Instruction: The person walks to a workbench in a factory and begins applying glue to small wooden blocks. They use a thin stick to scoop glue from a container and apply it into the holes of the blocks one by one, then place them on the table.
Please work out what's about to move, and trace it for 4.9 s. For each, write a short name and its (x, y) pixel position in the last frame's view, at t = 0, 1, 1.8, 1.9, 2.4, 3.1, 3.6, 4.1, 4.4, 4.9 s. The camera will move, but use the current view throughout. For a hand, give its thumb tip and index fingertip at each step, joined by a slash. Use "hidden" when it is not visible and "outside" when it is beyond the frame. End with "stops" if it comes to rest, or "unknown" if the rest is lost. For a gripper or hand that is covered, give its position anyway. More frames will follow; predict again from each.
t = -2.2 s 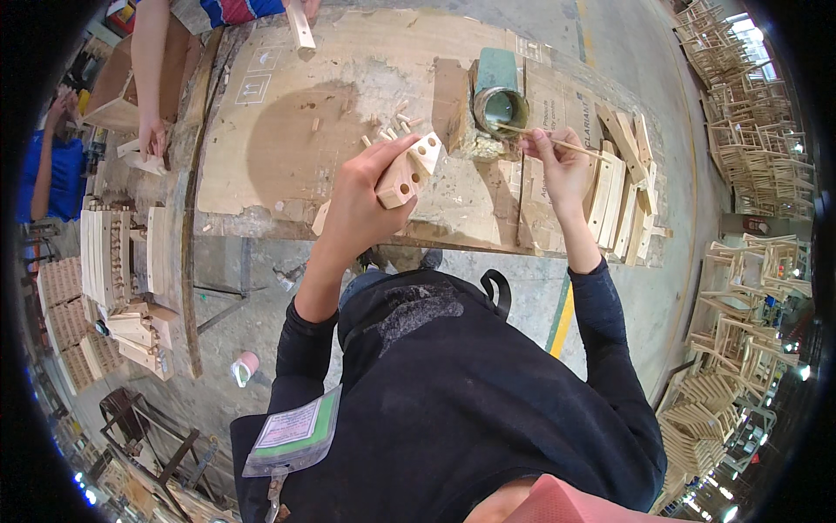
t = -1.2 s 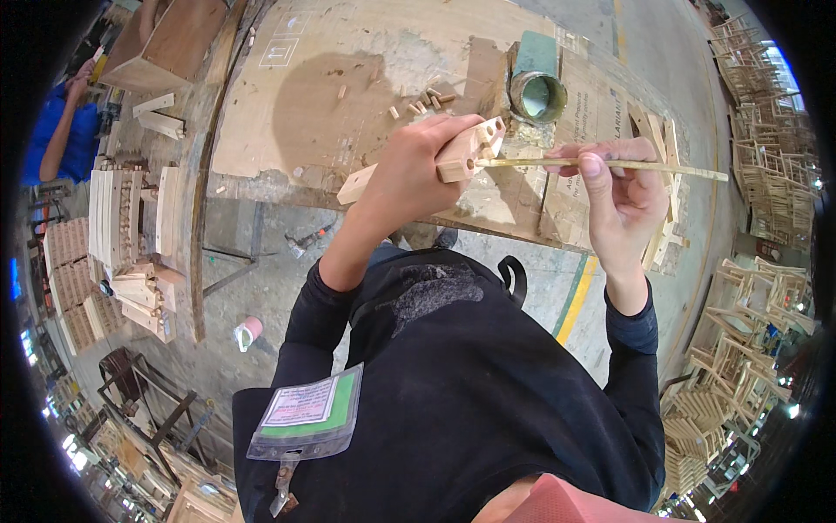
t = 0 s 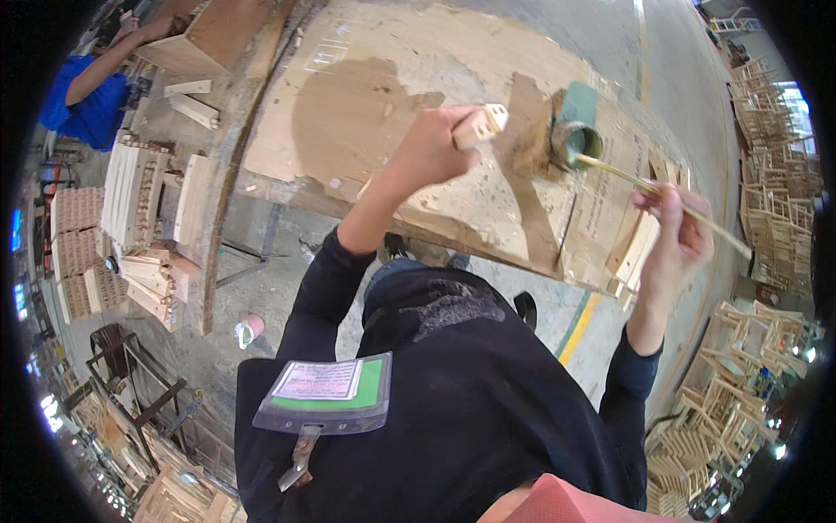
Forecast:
thin wooden glue stick: (664, 195) hidden (624, 246) (624, 247) (629, 260) (647, 228) (619, 184) (612, 190) (612, 184) (644, 181)
pair of drilled wooden blocks: (451, 141) (352, 68) stops
pair of drilled wooden blocks: (636, 251) (636, 251) (645, 232) (644, 231) (648, 237) (523, 189) (512, 197) (498, 199) (500, 200) (509, 206)
left hand: (472, 146)/(483, 116) (426, 208)/(429, 193) (462, 230)/(468, 212) (460, 230)/(465, 212) (497, 242)/(505, 222) (543, 201)/(540, 165) (525, 213)/(521, 175) (514, 215)/(509, 178) (513, 216)/(511, 179) (519, 224)/(524, 187)
right hand: (669, 195)/(664, 184) (651, 265)/(665, 263) (619, 237)/(647, 241) (616, 239)/(645, 242) (619, 241)/(648, 246) (630, 236)/(633, 212) (606, 174)/(605, 172) (600, 178)/(596, 174) (611, 177)/(605, 175) (650, 182)/(637, 177)

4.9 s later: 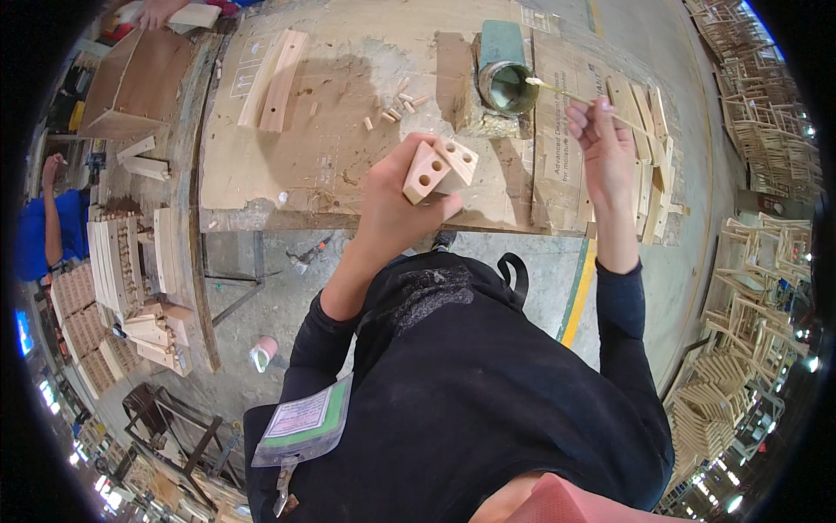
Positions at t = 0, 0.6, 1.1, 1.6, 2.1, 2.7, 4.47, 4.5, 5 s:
thin wooden glue stick: (594, 106) (605, 169) (605, 167) (611, 177) (607, 165) (610, 170) (552, 122) (549, 126) (562, 114)
pair of drilled wooden blocks: (431, 175) (417, 189) (414, 191) (414, 191) (417, 195) (412, 200) (401, 163) (401, 164) (406, 159)
left hand: (452, 190)/(445, 150) (453, 201)/(451, 154) (459, 205)/(452, 156) (462, 205)/(452, 154) (468, 210)/(462, 158) (465, 214)/(459, 162) (436, 176)/(426, 131) stops
right hand: (601, 106)/(585, 104) (573, 168)/(577, 156) (572, 166)/(574, 154) (588, 171)/(587, 158) (576, 163)/(574, 148) (586, 167)/(586, 149) (532, 111)/(544, 119) (531, 112)/(541, 120) (562, 112)/(557, 111)

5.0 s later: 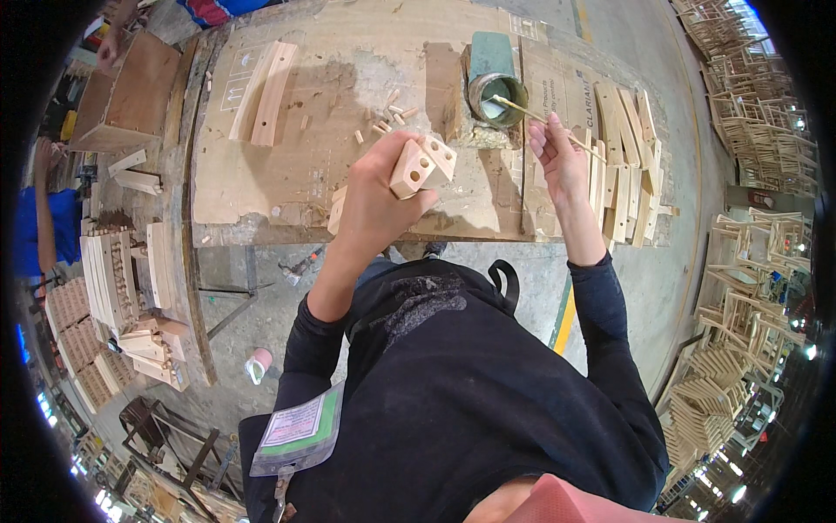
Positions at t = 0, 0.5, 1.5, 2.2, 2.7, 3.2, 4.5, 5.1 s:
thin wooden glue stick: (551, 124) (576, 136) (575, 171) (572, 148) (488, 166) (483, 151) (548, 129) (556, 116)
pair of drilled wooden blocks: (400, 177) (402, 185) (404, 191) (440, 172) (453, 190) (439, 189) (412, 186) (414, 184)
left hand: (427, 187)/(422, 148) (444, 197)/(438, 152) (451, 204)/(446, 155) (380, 130)/(387, 127) (420, 172)/(432, 174) (465, 201)/(459, 153) (436, 199)/(429, 158) (437, 195)/(434, 158)
right hand: (551, 122)/(546, 122) (579, 130)/(571, 128) (537, 169)/(544, 162) (590, 159)/(574, 154) (477, 161)/(468, 157) (469, 144)/(461, 138) (535, 121)/(532, 119) (566, 113)/(553, 112)

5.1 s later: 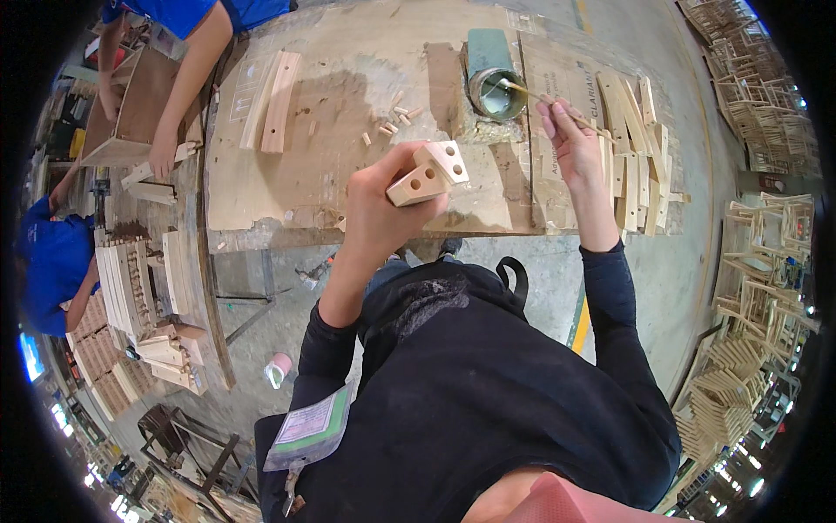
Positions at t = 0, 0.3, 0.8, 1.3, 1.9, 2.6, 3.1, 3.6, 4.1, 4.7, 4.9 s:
thin wooden glue stick: (558, 107) (591, 106) (597, 158) (599, 160) (607, 145) (601, 144) (598, 159) (593, 161) (595, 169) (545, 114) (552, 122)
pair of drilled wooden blocks: (419, 179) (412, 182) (411, 186) (408, 191) (409, 192) (405, 193) (403, 191) (404, 193) (402, 193) (396, 186) (394, 185)
left hand: (442, 189)/(437, 153) (442, 189)/(438, 153) (444, 191)/(443, 150) (444, 195)/(441, 152) (451, 202)/(446, 151) (452, 202)/(445, 148) (453, 201)/(445, 145) (457, 203)/(448, 143) (457, 203)/(447, 144) (434, 196)/(421, 149) (425, 190)/(417, 156)
right hand: (568, 103)/(555, 103) (598, 105)/(585, 104) (570, 161)/(577, 148) (566, 162)/(574, 150) (578, 147)/(579, 135) (565, 143)/(566, 130) (567, 156)/(575, 146) (543, 163)/(555, 152) (553, 168)/(563, 154) (529, 111)/(538, 113) (531, 114)/(535, 119)

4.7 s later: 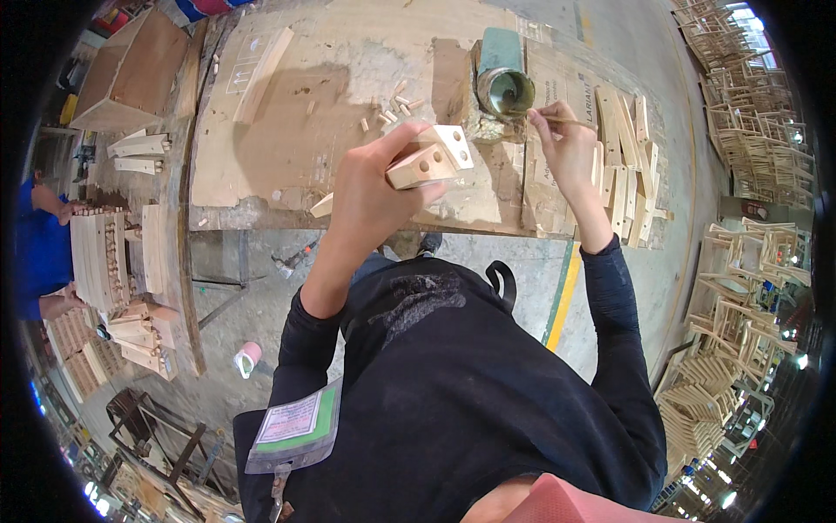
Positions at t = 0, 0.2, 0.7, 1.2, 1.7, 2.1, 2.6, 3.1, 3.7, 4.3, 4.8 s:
thin wooden glue stick: (549, 118) (554, 126) (560, 117) (578, 132) (566, 132) (566, 129) (557, 103) (665, 202) hidden hidden hidden
pair of drilled wooden blocks: (405, 167) (401, 168) (403, 166) (403, 167) (397, 164) (393, 158) (386, 153) (279, 74) (292, 82) stops
left hand: (437, 184)/(430, 135) (428, 177)/(424, 142) (432, 174)/(426, 141) (443, 178)/(438, 133) (441, 177)/(439, 127) (441, 172)/(437, 121) (430, 163)/(425, 115) (316, 46)/(300, 31) (361, 200)/(349, 185) (374, 210)/(362, 194) (376, 219)/(366, 205)
right hand: (534, 113)/(542, 116) (535, 116)/(537, 122) (565, 111)/(557, 111) (561, 128)/(563, 122) (519, 137)/(524, 126) (526, 126)/(529, 123) (542, 99)/(541, 92) (665, 167)/(654, 151) (605, 191)/(616, 184) (578, 160)/(600, 162) (567, 175)/(585, 176)

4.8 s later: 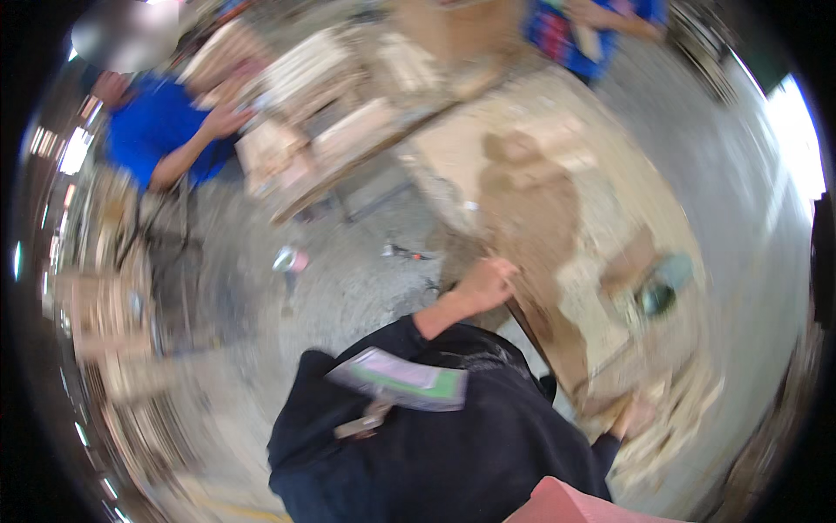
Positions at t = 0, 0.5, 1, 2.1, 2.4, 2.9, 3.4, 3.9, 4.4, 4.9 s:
thin wooden glue stick: hidden (637, 393) (634, 398) (602, 393) (609, 390) (612, 395) (596, 377) (605, 381) (668, 391) (714, 366)
bunch of drilled wooden blocks: (644, 397) (649, 394) (645, 395) (605, 381) (605, 372) (637, 378) (618, 355) (630, 332) (609, 310) (593, 292)
left hand: (508, 289)/(512, 273) (504, 283)/(512, 269) (510, 283)/(519, 270) (604, 372)/(602, 357) (610, 379)/(608, 374) (632, 397)/(648, 353) (620, 377)/(643, 333) (620, 354)/(639, 319) (617, 327)/(632, 302) (609, 309)/(624, 280)
right hand: (635, 384)/(644, 397) (633, 378)/(655, 398) (628, 376)/(652, 402) (591, 376)/(621, 382) (587, 375)/(617, 375) (612, 374)/(644, 377) (602, 349)/(643, 347) (610, 347)/(637, 336) (675, 379)/(690, 376) (717, 361)/(721, 340)

